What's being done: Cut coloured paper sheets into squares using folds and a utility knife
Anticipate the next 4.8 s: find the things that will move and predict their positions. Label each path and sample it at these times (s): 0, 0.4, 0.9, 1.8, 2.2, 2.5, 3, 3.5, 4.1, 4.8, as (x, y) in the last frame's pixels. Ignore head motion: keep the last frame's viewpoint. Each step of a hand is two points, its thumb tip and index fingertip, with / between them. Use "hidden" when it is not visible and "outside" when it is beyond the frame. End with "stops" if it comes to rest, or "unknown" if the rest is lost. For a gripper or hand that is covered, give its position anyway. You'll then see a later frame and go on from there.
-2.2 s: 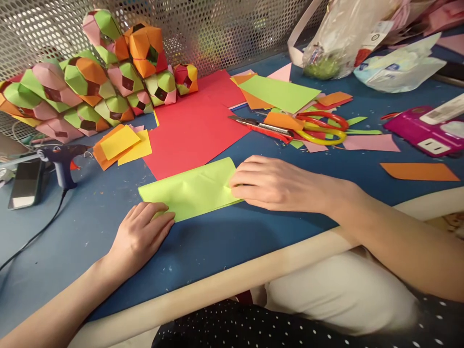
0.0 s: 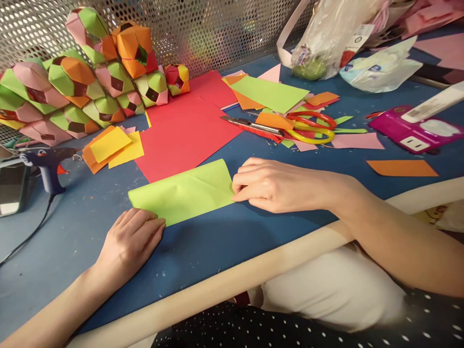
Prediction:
folded green paper sheet: (184, 193) (184, 193) (187, 199) (190, 201) (189, 200) (188, 200) (185, 196) (179, 198) (184, 197) (179, 203)
left hand: (159, 229)/(165, 225) (172, 239)/(169, 226) (215, 284)/(193, 233) (226, 287)/(194, 235) (221, 281)/(193, 235) (217, 275)/(192, 233) (210, 256)/(195, 218) (215, 259)/(197, 219) (215, 262)/(197, 219) (219, 270)/(197, 221)
right hand: (245, 192)/(247, 208) (245, 192)/(247, 209) (245, 200)/(242, 212) (243, 202)/(240, 210) (243, 203)/(242, 210) (245, 199)/(238, 209) (245, 191)/(246, 206) (205, 228)/(180, 198) (222, 199)/(207, 163) (133, 235)/(130, 220)

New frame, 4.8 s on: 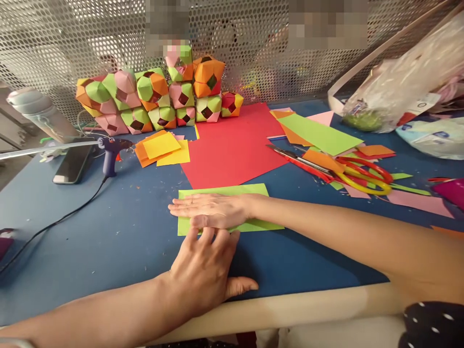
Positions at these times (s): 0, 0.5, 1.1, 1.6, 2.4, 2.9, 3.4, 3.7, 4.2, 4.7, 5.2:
folded green paper sheet: (225, 210) (227, 211) (226, 209) (227, 181) (213, 205) stops
left hand: (260, 289)/(235, 233) (257, 288)/(233, 237) (251, 275)/(230, 236) (213, 218)/(211, 223) (181, 213)/(193, 192) (166, 199)/(178, 183) (168, 196)/(178, 182) (223, 255)/(228, 222) (230, 278)/(212, 237) (234, 283)/(208, 246) (235, 279)/(206, 252)
right hand: (187, 226)/(171, 213) (196, 223)/(180, 192) (245, 199)/(234, 178) (255, 176)/(259, 172) (250, 179)/(248, 172) (252, 199)/(245, 189) (255, 199)/(250, 193) (230, 242)/(215, 217) (238, 257)/(228, 226) (234, 264)/(222, 232) (236, 261)/(231, 232)

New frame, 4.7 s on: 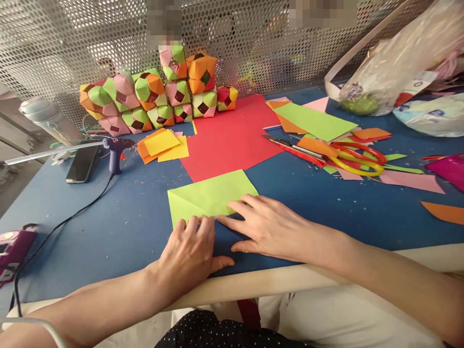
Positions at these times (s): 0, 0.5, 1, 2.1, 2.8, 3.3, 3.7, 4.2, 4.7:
folded green paper sheet: (212, 198) (212, 197) (213, 195) (213, 195) (215, 193) (214, 192) stops
red utility knife: (296, 151) (296, 151) (296, 151) (296, 151) (290, 144) (270, 160) (277, 162) (283, 162) (297, 180)
left hand: (233, 262)/(208, 232) (233, 258)/(206, 237) (216, 234)/(189, 238) (213, 233)/(195, 217) (210, 203)/(202, 181) (210, 203)/(202, 183) (209, 202)/(202, 183) (209, 203)/(202, 181) (208, 201)/(202, 178)
right hand: (232, 246)/(220, 218) (234, 243)/(229, 218) (262, 218)/(271, 222) (256, 219)/(269, 219) (299, 151)/(296, 148) (283, 165)/(271, 157) (292, 167)/(277, 161) (295, 168)/(279, 159) (311, 185)/(288, 179)

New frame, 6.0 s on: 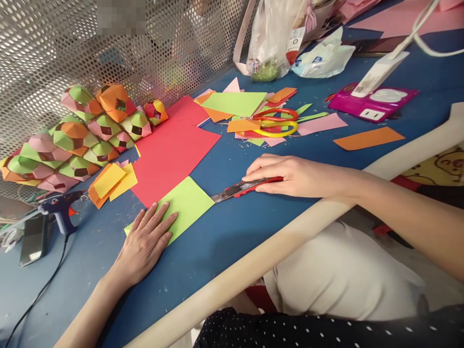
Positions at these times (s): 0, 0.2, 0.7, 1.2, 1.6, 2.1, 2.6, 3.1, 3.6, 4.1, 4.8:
folded green paper sheet: (173, 213) (173, 213) (173, 214) (173, 214) (173, 214) (173, 215) (171, 214) (155, 214) (148, 212) (149, 216) (150, 217)
red utility knife: (247, 187) (248, 189) (251, 194) (251, 198) (249, 202) (250, 202) (246, 198) (227, 192) (206, 178) (207, 179) (206, 182)
right hand: (257, 187)/(243, 187) (258, 190)/(242, 189) (263, 196)/(243, 190) (263, 199)/(244, 194) (263, 203)/(242, 197) (263, 203)/(242, 196) (259, 198)/(241, 192) (242, 188)/(227, 186) (217, 174)/(207, 173) (217, 177)/(210, 177) (220, 181)/(212, 182)

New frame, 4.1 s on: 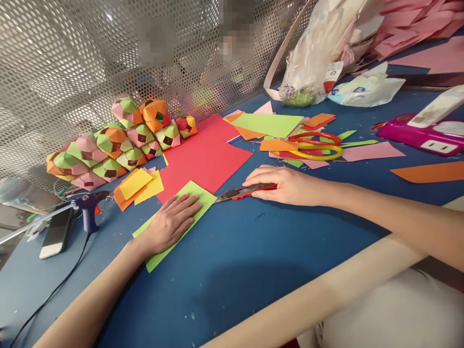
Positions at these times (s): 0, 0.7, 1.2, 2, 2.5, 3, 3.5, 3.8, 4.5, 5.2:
red utility knife: (247, 191) (249, 194) (251, 199) (248, 210) (247, 212) (245, 215) (240, 221) (236, 223) (235, 227) (230, 231)
right hand: (253, 192)/(244, 191) (257, 196)/(247, 196) (258, 200)/(247, 200) (262, 214)/(251, 214) (260, 216)/(249, 215) (258, 219)/(246, 218) (254, 225)/(241, 222) (253, 227)/(239, 227) (250, 229)/(236, 230) (247, 234)/(233, 235)

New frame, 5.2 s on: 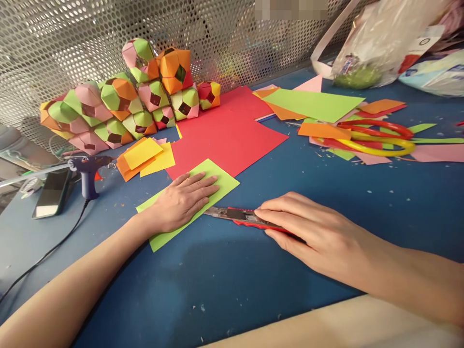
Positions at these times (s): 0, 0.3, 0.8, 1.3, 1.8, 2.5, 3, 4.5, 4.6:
red utility knife: (253, 219) (251, 222) (250, 225) (245, 228) (240, 230) (231, 235) (226, 240) (209, 255) (207, 253)
right hand: (275, 226)/(257, 224) (273, 228)/(255, 226) (272, 231)/(253, 231) (267, 233)/(249, 232) (261, 236)/(244, 235) (254, 242)/(235, 241) (250, 247)/(226, 246) (230, 258)/(209, 256) (230, 259)/(209, 257)

